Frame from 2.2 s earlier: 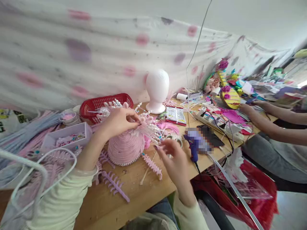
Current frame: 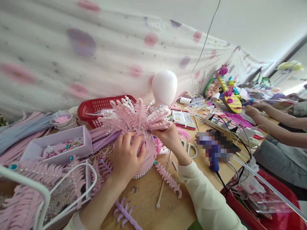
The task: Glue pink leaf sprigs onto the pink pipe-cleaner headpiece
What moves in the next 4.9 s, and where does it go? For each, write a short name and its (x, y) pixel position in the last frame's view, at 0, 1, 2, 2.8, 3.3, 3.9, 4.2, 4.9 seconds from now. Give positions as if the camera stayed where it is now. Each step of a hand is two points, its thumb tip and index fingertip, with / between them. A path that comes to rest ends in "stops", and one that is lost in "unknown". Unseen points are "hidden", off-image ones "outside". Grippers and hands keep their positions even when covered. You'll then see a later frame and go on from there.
left hand: (141, 142)/(143, 139) (142, 136)/(144, 133) (155, 118)/(158, 112) (143, 150)/(128, 139) stops
right hand: (151, 130)/(150, 131) (166, 128)/(165, 133) (161, 127)/(161, 129) (161, 128)/(162, 130) (162, 130)/(162, 133) (161, 131)/(163, 133) (161, 130)/(162, 134) (159, 129)/(159, 132)

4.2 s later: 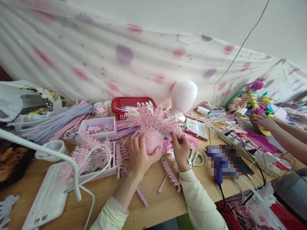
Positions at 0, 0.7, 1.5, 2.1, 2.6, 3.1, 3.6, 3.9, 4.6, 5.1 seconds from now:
left hand: (155, 146)/(145, 134) (153, 146)/(146, 135) (156, 138)/(152, 131) (156, 139)/(152, 132) (156, 139)/(153, 132) (156, 138)/(154, 131) (160, 134)/(152, 127) (158, 133)/(152, 128) (159, 134)/(152, 127) (160, 137)/(153, 128)

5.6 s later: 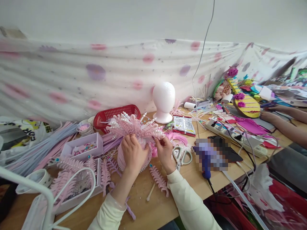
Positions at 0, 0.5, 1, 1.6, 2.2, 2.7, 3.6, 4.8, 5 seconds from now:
pink pipe-cleaner leaf sprig: (159, 180) (159, 180) (159, 180) (159, 180) (159, 180) (159, 180) (157, 173) (131, 177) (123, 181)
blue hot glue gun: (205, 158) (205, 158) (205, 158) (205, 158) (205, 158) (205, 158) (205, 158) (194, 193) (178, 195)
left hand: (144, 144)/(136, 135) (144, 144)/(135, 136) (144, 144)/(135, 136) (140, 139)/(130, 132) (142, 148)/(128, 137) (135, 152)/(136, 145) (160, 181)/(156, 174) (129, 183)/(126, 179) (121, 186)/(118, 180)
right hand: (156, 137)/(157, 142) (156, 138)/(156, 143) (155, 137)/(157, 143) (157, 136)/(156, 135) (160, 138)/(164, 134) (171, 167)/(172, 178) (168, 181)/(164, 179) (182, 200)/(177, 207) (165, 202)/(167, 210)

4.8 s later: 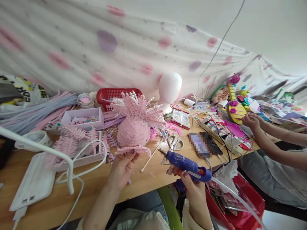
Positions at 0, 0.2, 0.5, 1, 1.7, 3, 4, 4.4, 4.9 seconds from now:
pink pipe-cleaner leaf sprig: (133, 150) (126, 152) (125, 153) (126, 151) (126, 152) (128, 152) (133, 152) (131, 149) (151, 158)
blue hot glue gun: (187, 166) (175, 165) (173, 165) (176, 167) (175, 167) (172, 171) (196, 142) (195, 146) (195, 146)
left hand: (135, 151)/(130, 150) (127, 153)/(123, 149) (126, 155)/(120, 153) (127, 152)/(121, 148) (127, 153)/(120, 150) (132, 153)/(126, 152) (135, 153)/(130, 151) (136, 149)/(130, 147) (152, 152)/(160, 150)
right hand: (179, 168)/(172, 174) (166, 167)/(164, 175) (163, 169)/(164, 178) (166, 172)/(168, 174) (166, 172)/(166, 180) (159, 173)/(161, 178) (191, 139)/(187, 141) (192, 159)/(193, 163) (158, 163)/(152, 156)

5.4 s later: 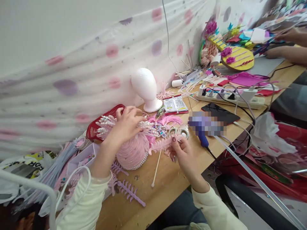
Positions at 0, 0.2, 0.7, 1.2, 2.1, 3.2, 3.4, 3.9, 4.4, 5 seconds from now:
pink pipe-cleaner leaf sprig: (165, 144) (160, 136) (145, 128) (141, 128) (141, 127) (143, 129) stops
left hand: (142, 127)/(146, 123) (142, 123)/(145, 123) (140, 120)/(143, 121) (141, 118)/(143, 120) (134, 120)/(139, 120) (132, 141)/(128, 136) (132, 142)/(130, 135) (132, 142)/(131, 135) (132, 142)/(132, 134) (132, 142)/(128, 137)
right hand: (170, 139)/(171, 143) (159, 136)/(167, 137) (147, 130)/(148, 126) (145, 129)/(143, 127) (142, 130)/(143, 129) (142, 132)/(144, 129) (141, 131)/(144, 128) (141, 132)/(144, 129) (142, 133)/(143, 131) (140, 132)/(142, 128)

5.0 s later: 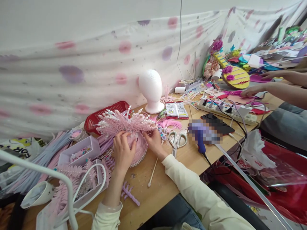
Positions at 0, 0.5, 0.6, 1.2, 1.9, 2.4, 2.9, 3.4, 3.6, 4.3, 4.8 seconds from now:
wooden stick with glue-covered tip: (154, 169) (154, 169) (154, 169) (154, 169) (154, 169) (154, 169) (144, 167) (103, 124) (111, 121) (109, 125) (107, 126)
left hand: (134, 140)/(131, 134) (133, 140)/(131, 135) (133, 140)/(131, 135) (133, 140)/(132, 133) (133, 141)/(135, 134) (139, 150)/(140, 146) (130, 187)/(133, 187) (129, 132)/(127, 130) (130, 130)/(128, 128) (129, 132)/(128, 132) (129, 132)/(127, 132)
right hand: (143, 131)/(144, 127) (144, 129)/(145, 127) (144, 129)/(145, 127) (142, 129)/(143, 126) (151, 130)/(152, 129) (150, 131)/(152, 129) (151, 131)/(152, 129) (151, 132)/(151, 129) (151, 131)/(151, 130) (155, 129)/(155, 128) (165, 124)/(163, 129)

